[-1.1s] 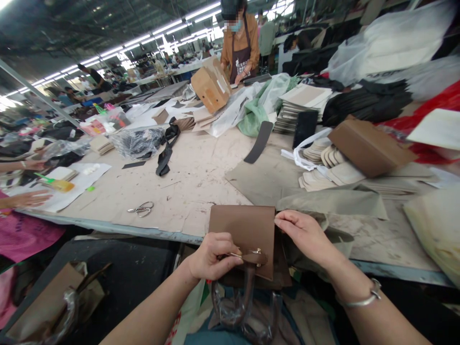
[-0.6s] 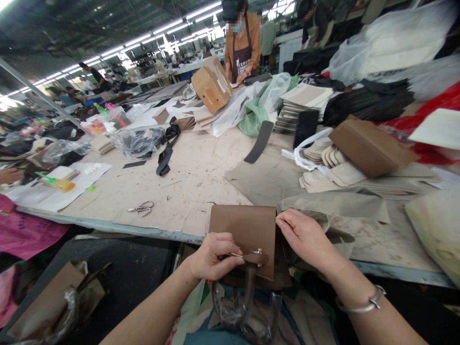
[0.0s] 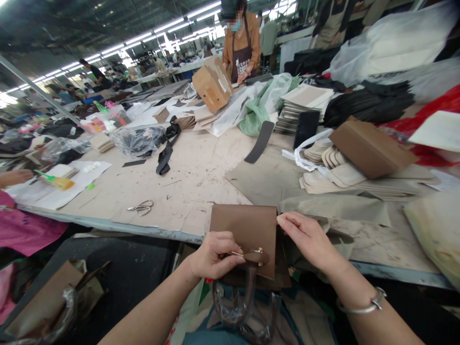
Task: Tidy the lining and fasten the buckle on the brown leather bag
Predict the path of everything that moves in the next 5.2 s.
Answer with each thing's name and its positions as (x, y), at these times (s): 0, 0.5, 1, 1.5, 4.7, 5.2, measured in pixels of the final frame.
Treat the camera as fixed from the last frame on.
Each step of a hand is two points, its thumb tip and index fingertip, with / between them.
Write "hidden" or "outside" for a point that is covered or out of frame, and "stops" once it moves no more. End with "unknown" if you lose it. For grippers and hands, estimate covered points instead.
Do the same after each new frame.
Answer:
brown leather handbag with wrapped handles: (55, 302) (55, 302) (55, 302) (55, 302) outside outside
left hand: (242, 260)/(243, 258) (235, 249)/(236, 251) (230, 217)/(229, 226) (228, 229)/(227, 240) (81, 317)/(66, 315) outside
right hand: (278, 220)/(281, 231) (295, 206)/(295, 216) (330, 239)/(335, 217) (279, 294)/(274, 277) unknown

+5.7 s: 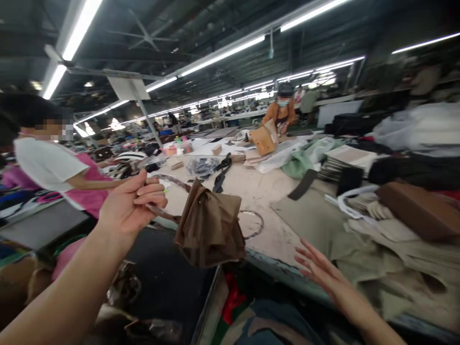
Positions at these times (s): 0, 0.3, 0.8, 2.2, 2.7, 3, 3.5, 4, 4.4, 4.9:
brown leather handbag with wrapped handles: (209, 228) (284, 250) (295, 254) hidden hidden hidden (300, 230) (289, 235) (295, 235) (297, 236)
left hand: (146, 174)/(144, 183) (206, 178)/(202, 187) (233, 196)/(231, 198) unknown
right hand: (314, 263)/(305, 246) (355, 235)/(357, 217) (384, 236)/(381, 233) unknown

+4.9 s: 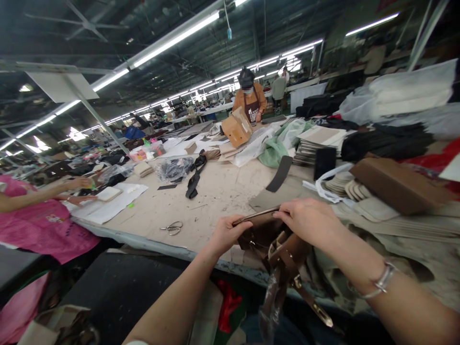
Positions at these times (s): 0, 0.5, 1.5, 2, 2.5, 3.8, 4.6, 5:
left hand: (251, 224)/(252, 225) (251, 224)/(250, 229) (266, 213)/(260, 219) (266, 213)/(261, 222) (267, 219)/(265, 217) (288, 210)/(282, 215) (254, 218)/(245, 225) (254, 222)/(249, 224)
right hand: (278, 212)/(286, 218) (279, 211)/(287, 217) (282, 211)/(284, 208) (293, 209)/(296, 211) (290, 205)/(294, 209) (347, 211)/(338, 207) (319, 246)/(313, 224) (283, 282)/(294, 241)

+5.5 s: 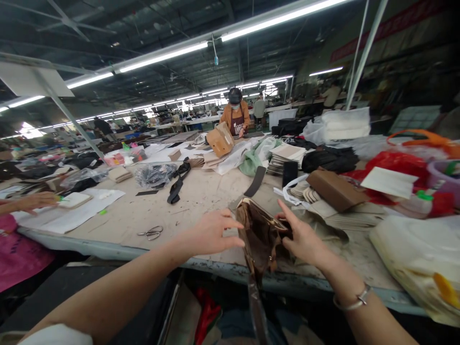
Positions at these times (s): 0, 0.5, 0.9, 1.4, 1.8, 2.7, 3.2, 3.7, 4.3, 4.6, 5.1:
left hand: (245, 242)/(245, 228) (272, 222)/(270, 214) (270, 220)/(270, 215) (268, 220)/(273, 216) (269, 222)/(272, 219) (271, 218)/(270, 220) (272, 213)/(269, 216) (273, 211)/(269, 213) (270, 212)/(270, 210) (263, 214)/(266, 207) (262, 211)/(259, 206)
right hand: (289, 238)/(280, 200) (284, 235)/(280, 208) (287, 225)/(281, 209) (290, 227)/(279, 211) (289, 228)/(277, 217) (282, 224)/(278, 220) (279, 219)/(280, 211) (282, 215)/(280, 219) (277, 214)/(276, 217) (279, 212)/(279, 217) (281, 212)/(282, 217)

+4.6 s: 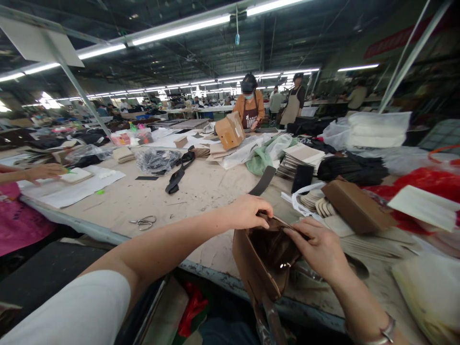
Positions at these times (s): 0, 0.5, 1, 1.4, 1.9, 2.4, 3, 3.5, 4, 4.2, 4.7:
brown leather handbag with wrapped handles: (263, 259) (268, 254) (267, 254) (267, 253) (268, 252) (268, 253) (262, 248) (266, 246) (265, 245) (263, 259) (261, 261)
left hand: (268, 227)/(272, 219) (267, 222)/(265, 215) (269, 214)/(263, 215) (271, 212)/(263, 213) (272, 211)/(264, 212) (270, 211)/(265, 211) (251, 225)/(256, 210) (259, 212)/(257, 211) (258, 214)/(263, 208) (251, 228)/(259, 225) (253, 229)/(257, 227)
right hand: (289, 229)/(287, 234) (291, 229)/(291, 234) (291, 228)/(289, 233) (291, 227)/(291, 234) (283, 221)/(286, 228) (277, 219)/(278, 216) (277, 230)/(280, 238) (277, 225)/(278, 231) (275, 225)/(278, 235) (273, 240)/(277, 251) (267, 251)/(275, 235)

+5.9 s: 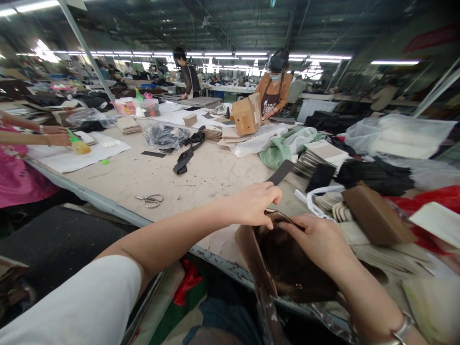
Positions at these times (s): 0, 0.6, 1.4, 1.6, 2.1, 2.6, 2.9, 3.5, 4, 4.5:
left hand: (272, 227)/(276, 205) (274, 217)/(273, 212) (280, 212)/(276, 212) (278, 210)/(275, 211) (276, 210)/(273, 211) (266, 217)/(262, 217) (277, 215)/(280, 205) (284, 213)/(282, 215) (278, 209)/(278, 208) (282, 213)/(281, 207)
right hand: (284, 223)/(289, 232) (286, 222)/(292, 234) (291, 219)/(294, 234) (291, 219)/(292, 232) (282, 214)/(287, 224) (292, 213)/(294, 224) stops

